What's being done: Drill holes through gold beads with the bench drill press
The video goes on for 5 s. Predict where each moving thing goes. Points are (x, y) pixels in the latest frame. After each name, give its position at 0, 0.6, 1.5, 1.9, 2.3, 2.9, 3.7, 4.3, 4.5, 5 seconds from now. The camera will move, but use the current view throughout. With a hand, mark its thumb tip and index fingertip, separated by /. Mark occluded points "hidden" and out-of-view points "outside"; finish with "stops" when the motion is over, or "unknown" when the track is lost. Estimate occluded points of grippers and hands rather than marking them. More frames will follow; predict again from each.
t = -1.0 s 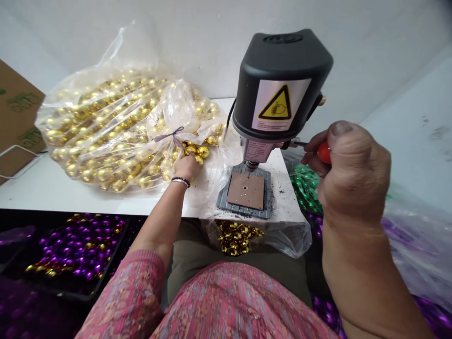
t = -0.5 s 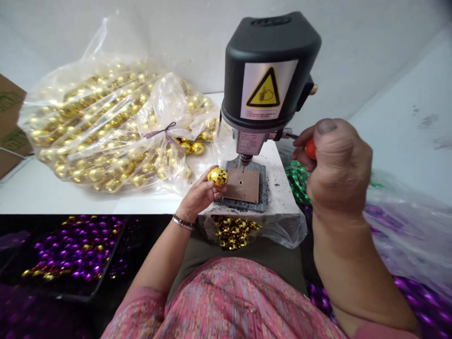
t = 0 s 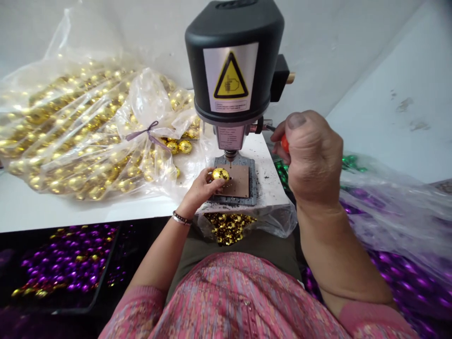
gold bead: (220, 175) (226, 170) (231, 174) (233, 173) (233, 173) (230, 188) hidden hidden hidden hidden
gold bead: hidden hidden hidden hidden hidden hidden hidden (180, 174) (188, 169) (220, 175)
drill press lever with red knob: (280, 138) (283, 138) (277, 143) (272, 146) (269, 150) (285, 125) (281, 133) (277, 139) stops
left hand: (225, 179)/(220, 169) (232, 172)/(226, 164) (235, 183)/(231, 164) (235, 183)/(231, 164) (235, 183)/(231, 164) (230, 199)/(230, 178) (189, 179)/(192, 169) (184, 179)/(179, 168) (192, 175)/(189, 161) (222, 177)/(220, 166)
right hand: (292, 114)/(276, 143) (293, 113)/(278, 145) (279, 142)/(270, 158) (272, 159)/(264, 166) (268, 169)/(260, 168) (305, 82)/(286, 122) (301, 105)/(278, 132) (291, 123)/(275, 145) (290, 128)/(275, 146) (290, 132)/(271, 148)

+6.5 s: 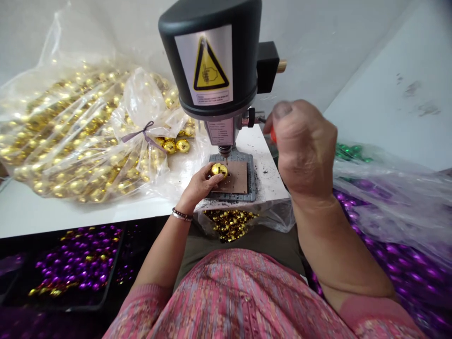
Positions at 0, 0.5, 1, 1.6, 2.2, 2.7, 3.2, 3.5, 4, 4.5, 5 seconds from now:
gold bead: (219, 170) (220, 170) (228, 170) (230, 170) (230, 170) (229, 171) (226, 241) hidden hidden hidden hidden
gold bead: hidden hidden hidden hidden hidden hidden hidden hidden (191, 160) (220, 168) (229, 170)
drill press lever with red knob: (269, 126) (271, 99) (273, 78) (261, 131) (261, 140) (271, 113) (272, 96) (273, 86) (275, 67) (270, 87) (271, 86)
left hand: (223, 175)/(222, 167) (225, 175)/(223, 166) (232, 178)/(228, 162) (234, 178)/(229, 161) (234, 179)/(230, 162) (234, 181)/(229, 163) (196, 170)/(193, 158) (183, 144)/(181, 143) (197, 163)/(195, 156) (227, 173)/(221, 166) (233, 178)/(227, 162)

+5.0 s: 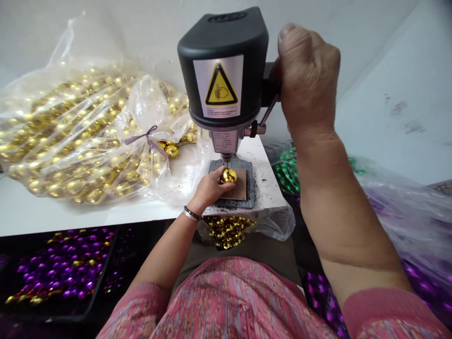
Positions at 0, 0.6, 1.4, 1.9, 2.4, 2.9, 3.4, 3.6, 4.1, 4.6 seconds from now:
gold bead: hidden hidden hidden (166, 150) (180, 151) (207, 172) (223, 175) (227, 176) stops
drill press lever with red knob: (273, 101) (264, 149) (276, 104) (280, 100) (279, 97) (276, 102) (274, 98) (274, 104) (274, 124) (263, 152)
left hand: (233, 184)/(227, 168) (234, 184)/(228, 167) (230, 189)/(226, 174) (193, 167)/(195, 161) (185, 154)/(180, 151) (211, 173)/(211, 170) (227, 181)/(222, 168) (229, 184)/(226, 167) (233, 186)/(229, 167) (233, 186)/(230, 169)
right hand: (289, 12)/(276, 68) (265, 170)/(259, 164) (296, 44)/(278, 88) (299, 50)/(272, 75) (301, 50)/(274, 87) (303, 34)/(284, 78) (296, 23)/(282, 65) unknown

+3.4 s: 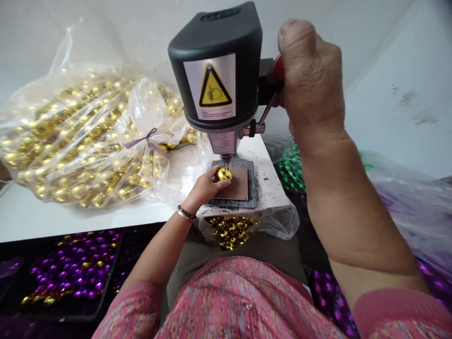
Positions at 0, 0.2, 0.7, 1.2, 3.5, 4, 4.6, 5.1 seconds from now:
drill press lever with red knob: (273, 96) (272, 102) (272, 123) (263, 152) hidden hidden hidden (286, 80)
clear plastic bag of gold beads: (95, 137) (95, 137) (95, 137) (95, 137) (107, 127) (98, 134) (98, 139) (98, 139)
left hand: (229, 181)/(223, 169) (231, 184)/(227, 167) (234, 186)/(230, 167) (235, 187)/(231, 169) (108, 154)/(132, 156) (74, 173)/(84, 175) (158, 192)/(159, 185) (183, 199)/(193, 186)

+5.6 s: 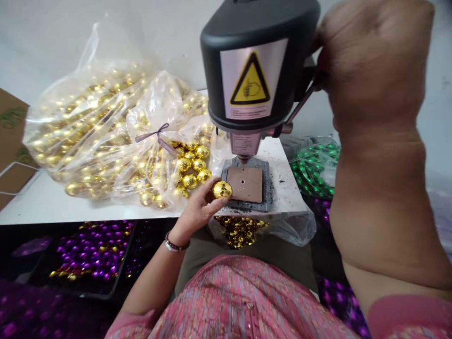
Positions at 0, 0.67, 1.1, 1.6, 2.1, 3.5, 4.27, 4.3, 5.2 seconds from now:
gold bead: (222, 191) (235, 176) (243, 177) (245, 177) (244, 177) hidden hidden hidden hidden
gold bead: (204, 176) (204, 176) (204, 176) (204, 176) (204, 176) (208, 177) (240, 176) (242, 177) (245, 177)
drill press lever with red knob: (311, 88) (306, 97) (305, 98) (293, 144) (288, 154) (309, 117) (307, 91) (307, 92) (287, 157)
left hand: (225, 198)/(221, 181) (241, 177)/(237, 172) (249, 184)/(243, 167) (248, 185)/(244, 169) (248, 185)/(245, 172) (213, 183)/(206, 169) (244, 182)/(240, 169) (245, 183)/(240, 168) (248, 186)/(244, 169)
right hand: (331, 9)/(330, 51) outside/(339, 43) (314, 2)/(346, 33) (297, 161)/(291, 160) (283, 181)/(281, 172) (380, 41)/(322, 102) outside/(322, 41) outside/(322, 40) (285, 182)/(280, 174)

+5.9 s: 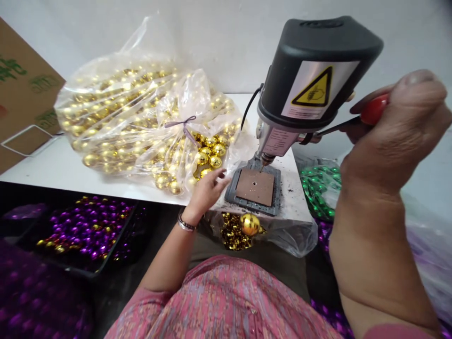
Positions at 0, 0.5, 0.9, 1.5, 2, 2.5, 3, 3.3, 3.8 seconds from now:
gold bead: (206, 174) (213, 175) (250, 180) (250, 176) (256, 178) (257, 178) (257, 179) (251, 194) (240, 214)
drill press lever with red knob: (352, 122) (355, 122) (345, 108) (349, 108) (359, 119) (317, 159) (331, 151) (349, 134) (348, 134)
left hand: (226, 181)/(226, 171) (215, 178)/(209, 173) (254, 184)/(251, 176) (255, 180)/(252, 172) (260, 186)/(256, 169) (260, 186)/(259, 174) (259, 188)/(257, 172) (251, 205)/(252, 184) (240, 224)/(244, 203)
right hand: (446, 72)/(361, 106) (437, 70)/(359, 109) (390, 43)/(368, 82) outside/(374, 75) (394, 82)/(348, 109) (311, 182)/(304, 174) (348, 154)/(324, 155) (413, 97)/(351, 128) (410, 92)/(357, 136)

